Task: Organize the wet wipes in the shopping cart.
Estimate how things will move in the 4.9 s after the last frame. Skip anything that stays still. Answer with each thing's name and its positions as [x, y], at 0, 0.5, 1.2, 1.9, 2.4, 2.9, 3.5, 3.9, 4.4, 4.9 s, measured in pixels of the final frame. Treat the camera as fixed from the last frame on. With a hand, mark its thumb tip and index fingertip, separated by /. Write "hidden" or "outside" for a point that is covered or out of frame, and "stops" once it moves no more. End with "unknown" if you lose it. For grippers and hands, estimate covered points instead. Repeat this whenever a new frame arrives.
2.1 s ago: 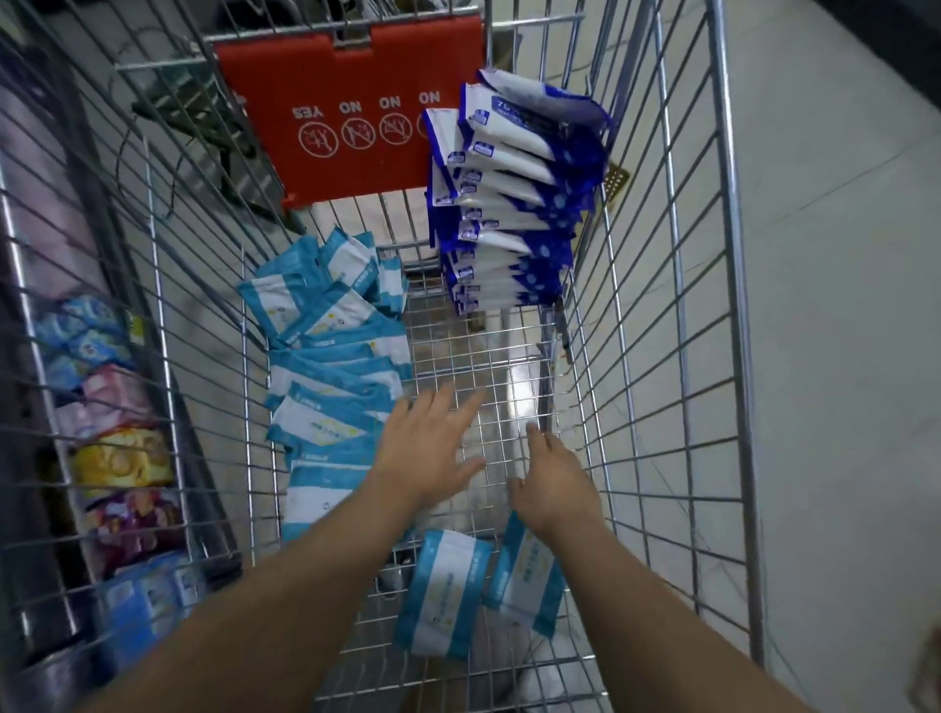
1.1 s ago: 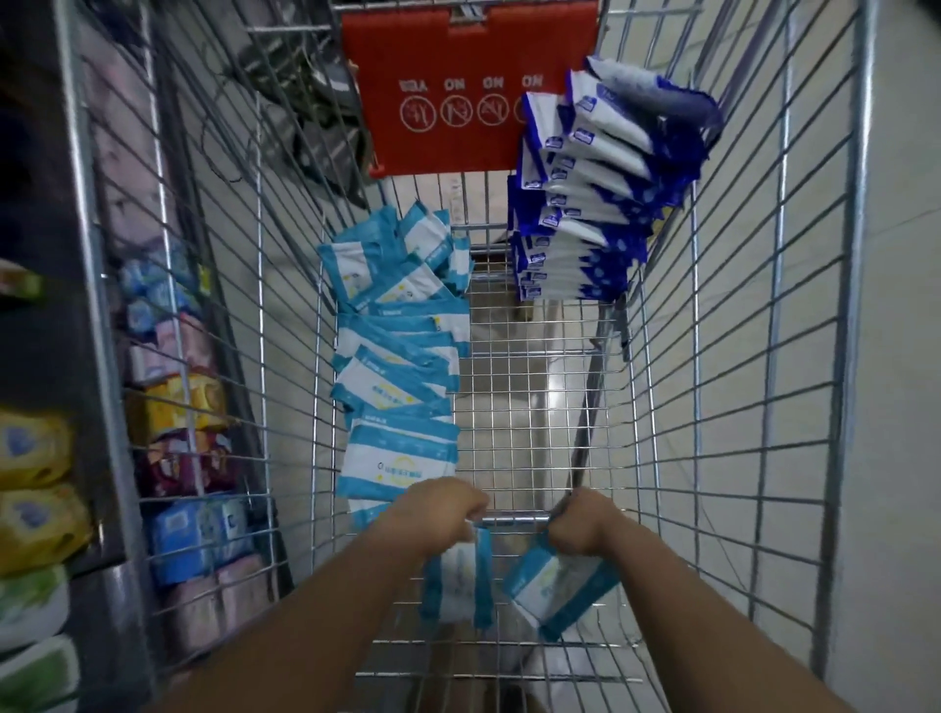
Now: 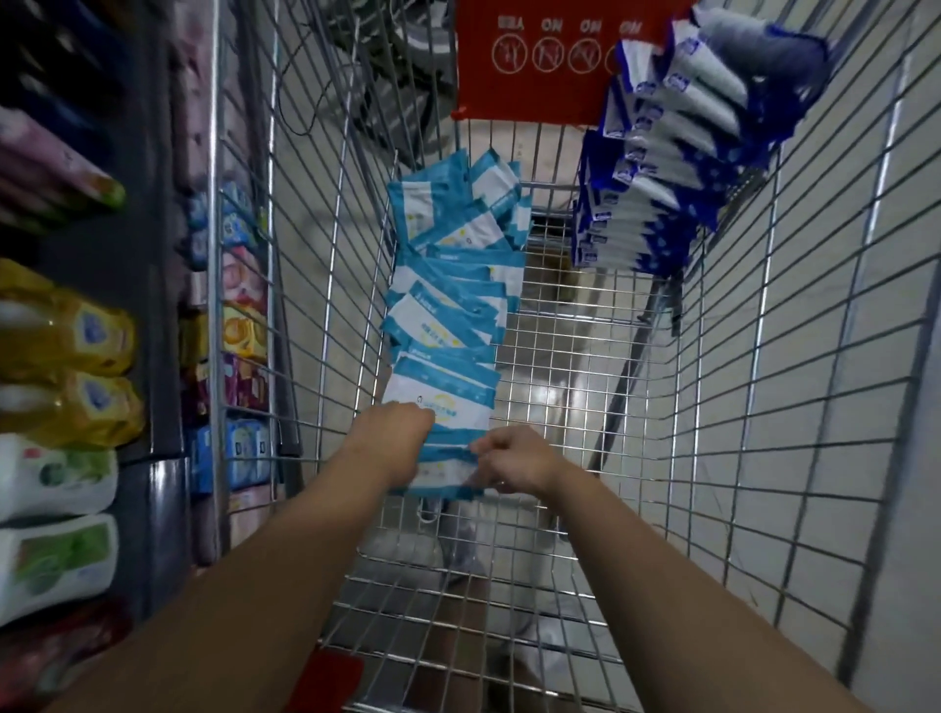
teal and white wet wipe pack: [445, 469] [430, 490] stops
stack of dark blue wipe packs: [676, 154] [664, 149] [651, 181] [590, 360] [588, 376] [581, 383] [585, 374] [583, 383] [586, 396] [577, 306]
dark blue alcohol wipe pack: hidden hidden hidden [639, 196] [639, 196] [625, 223] [620, 198] stops
left hand: [412, 453]/[422, 427] [625, 140]/[603, 33] [703, 53]/[674, 93] [587, 424]/[544, 334] [630, 211]/[598, 160] [641, 206]/[622, 188] [577, 451]/[571, 411] [597, 480]/[531, 394] [531, 425]/[532, 346] [309, 179]/[280, 52]
right hand: [475, 483]/[468, 461] [699, 137]/[764, 29] [705, 48]/[709, 51] [593, 396]/[605, 344] [589, 349]/[603, 314] [576, 368]/[588, 327] [599, 401]/[634, 367] [589, 447]/[608, 393] [601, 357]/[606, 316] [759, 228]/[801, 141]

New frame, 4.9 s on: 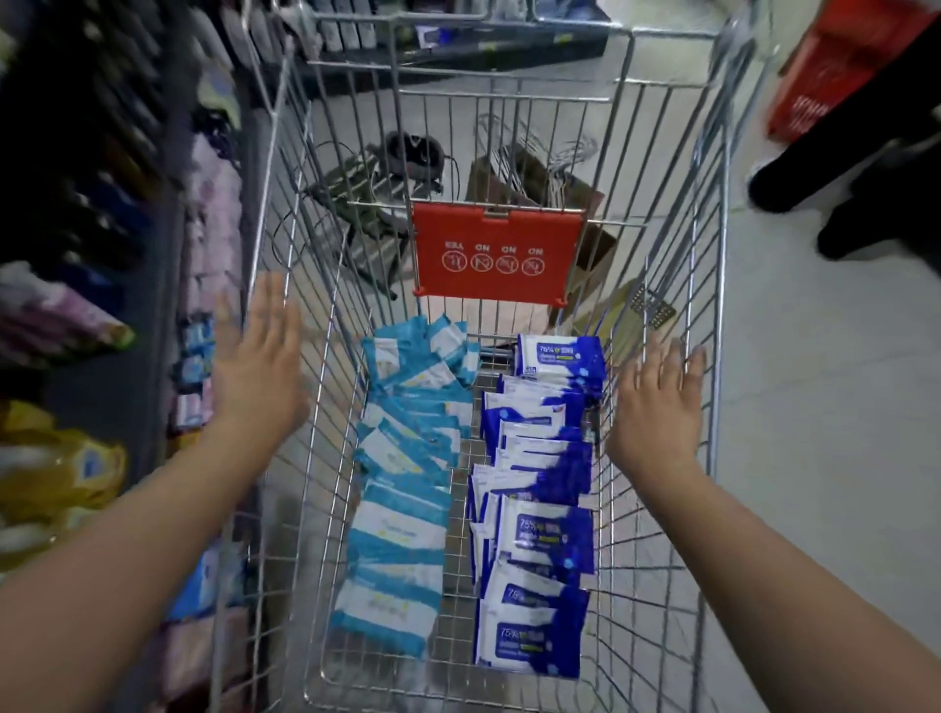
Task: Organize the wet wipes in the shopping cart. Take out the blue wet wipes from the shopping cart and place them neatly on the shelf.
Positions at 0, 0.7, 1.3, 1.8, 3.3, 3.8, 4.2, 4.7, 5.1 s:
teal and white wet wipe pack: hidden hidden hidden hidden [413, 243] [310, 142] hidden hidden hidden
teal and white wet wipe pack: hidden hidden hidden hidden [449, 237] [451, 12] hidden hidden hidden
left hand: [303, 371]/[290, 294] [318, 300]/[315, 226] [434, 357]/[396, 285] [420, 309]/[366, 294] [410, 251]/[385, 290] [338, 189]/[276, 174] unknown
right hand: [619, 402]/[639, 346] [610, 355]/[626, 321] [582, 286]/[575, 263] [489, 253]/[482, 242] [428, 220]/[429, 219] [384, 39]/[374, 23] unknown

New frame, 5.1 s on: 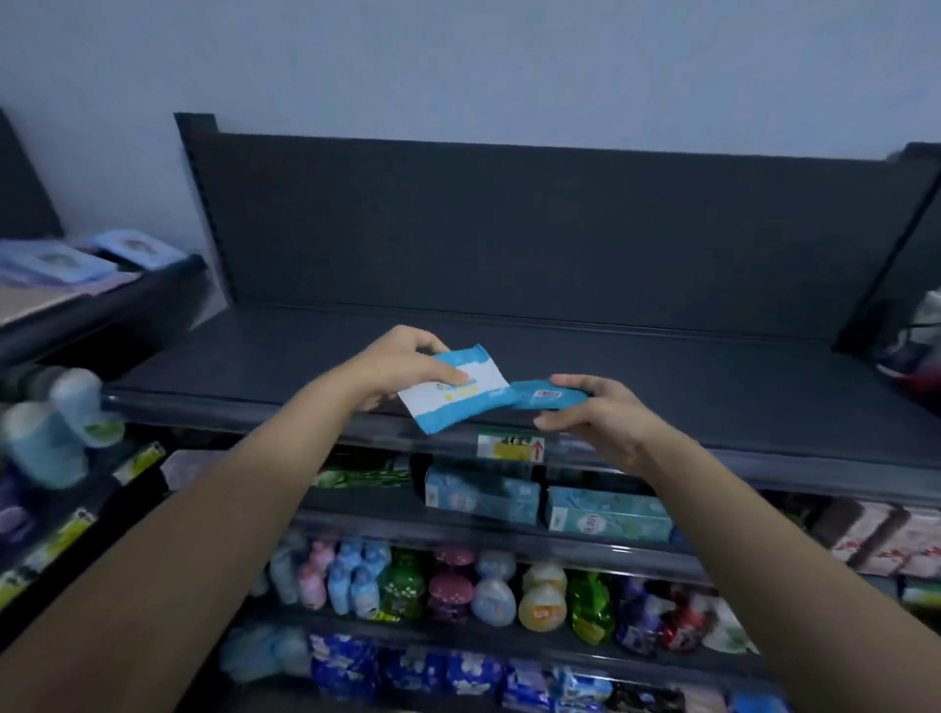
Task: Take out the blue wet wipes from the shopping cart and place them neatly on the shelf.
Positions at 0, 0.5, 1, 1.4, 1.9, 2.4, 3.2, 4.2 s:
teal and white wet wipe pack: [454, 388] [545, 315] [628, 333] [657, 331] [660, 321] [661, 326] [660, 322] [654, 336]
teal and white wet wipe pack: [544, 395] [599, 345] [713, 343] [719, 336] [718, 328] [750, 338] [750, 338] [742, 332]
left hand: [465, 380]/[457, 369] [545, 315]/[544, 315] [621, 337]/[625, 323] [654, 341]/[631, 318] [636, 326]/[635, 307] [662, 296]/[649, 282] [648, 338]/[625, 302] [722, 322]/[696, 311]
right hand: [538, 426]/[543, 386] [606, 341]/[615, 360] [727, 335]/[735, 353] [727, 330]/[734, 347] [715, 332]/[733, 333] [664, 314]/[661, 291] [672, 333]/[672, 319] [758, 328]/[763, 311]

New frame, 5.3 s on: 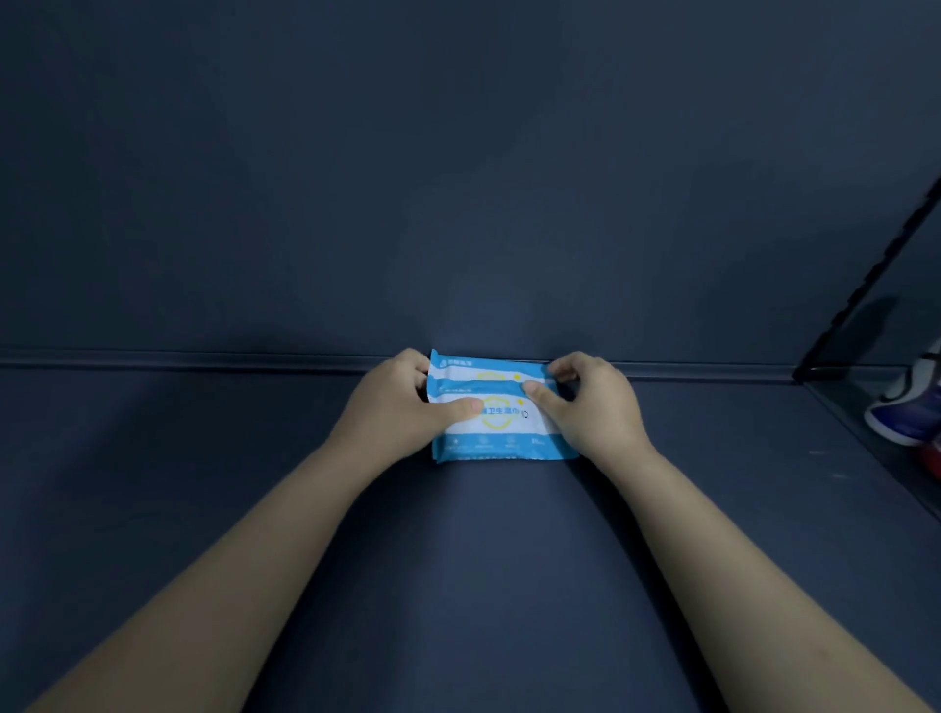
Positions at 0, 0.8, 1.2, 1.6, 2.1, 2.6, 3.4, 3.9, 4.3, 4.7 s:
teal and white wet wipe pack: hidden hidden hidden outside outside outside hidden hidden hidden [569, 629]
teal and white wet wipe pack: [493, 375] [512, 384] stops
left hand: [482, 403]/[448, 378] [556, 421]/[507, 366] unknown
right hand: [527, 377]/[546, 367] [665, 408]/[687, 369] unknown

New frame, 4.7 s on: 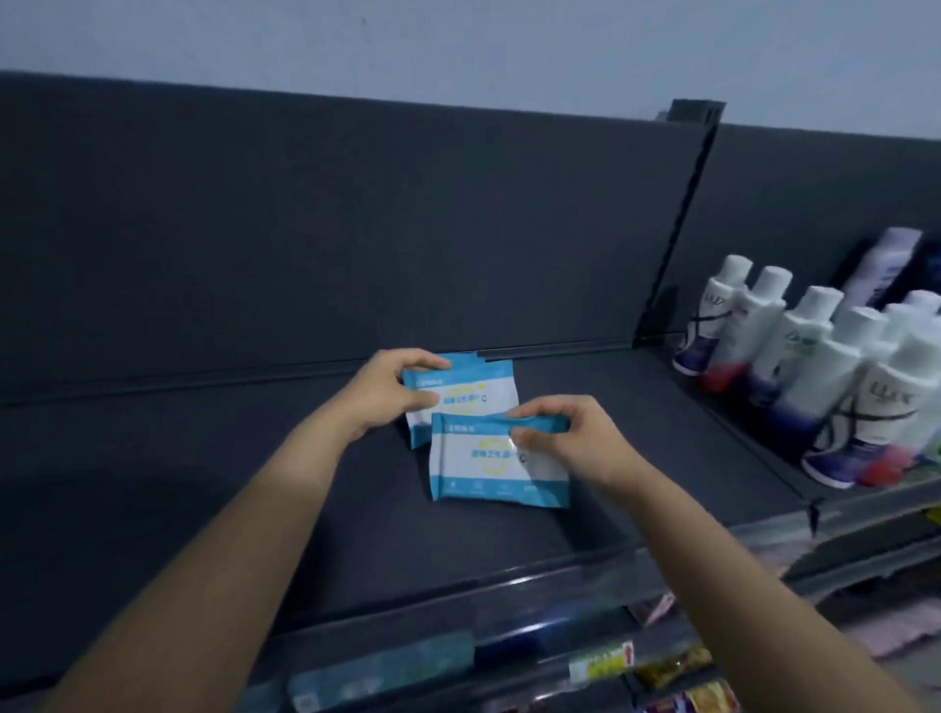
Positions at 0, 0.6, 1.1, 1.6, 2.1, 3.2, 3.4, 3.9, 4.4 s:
teal and white wet wipe pack: [462, 397] [440, 403] [451, 394] stops
teal and white wet wipe pack: [500, 460] [452, 424] [457, 425] [455, 417] stops
teal and white wet wipe pack: hidden hidden hidden hidden outside outside outside outside [696, 705]
left hand: [436, 402]/[450, 371] [443, 384]/[436, 366] [461, 405]/[447, 356] outside outside outside outside outside [615, 603]/[657, 572]
right hand: [511, 436]/[507, 425] [467, 387]/[469, 390] [497, 383]/[505, 355] outside outside outside outside unknown

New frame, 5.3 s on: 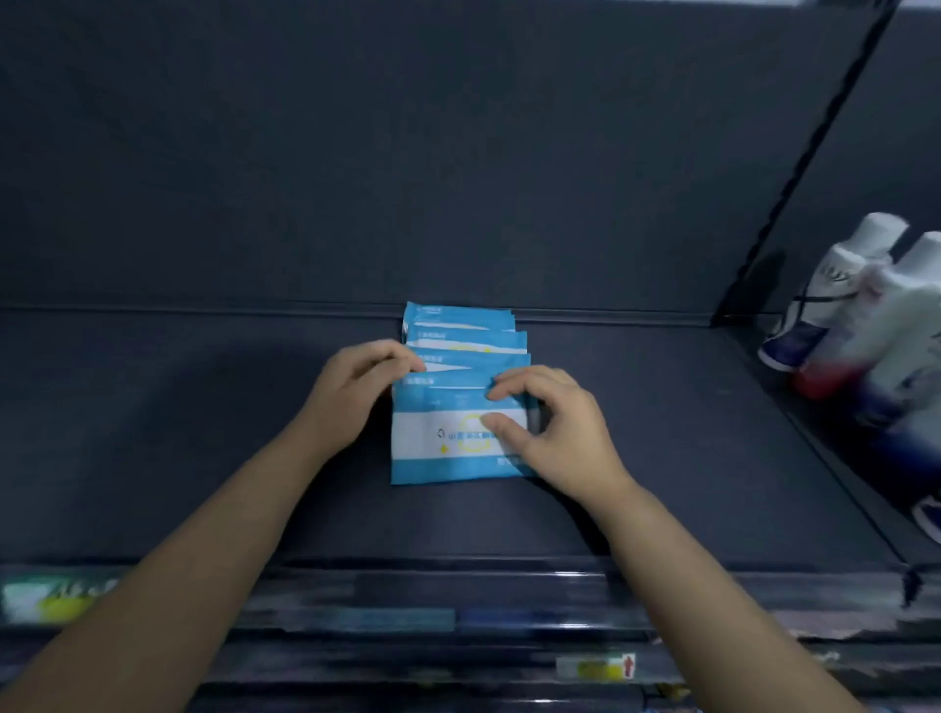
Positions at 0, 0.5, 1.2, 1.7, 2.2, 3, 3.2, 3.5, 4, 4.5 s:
teal and white wet wipe pack: [462, 435] [463, 447] [436, 456] [455, 433] [434, 522] hidden hidden hidden hidden hidden
left hand: [425, 371]/[426, 376] [443, 411]/[426, 347] [454, 430]/[487, 387] [449, 423]/[478, 379] outside outside outside outside outside unknown
right hand: [487, 420]/[489, 399] [454, 446]/[480, 413] [456, 459]/[490, 364] [473, 447]/[492, 378] outside outside outside outside outside unknown

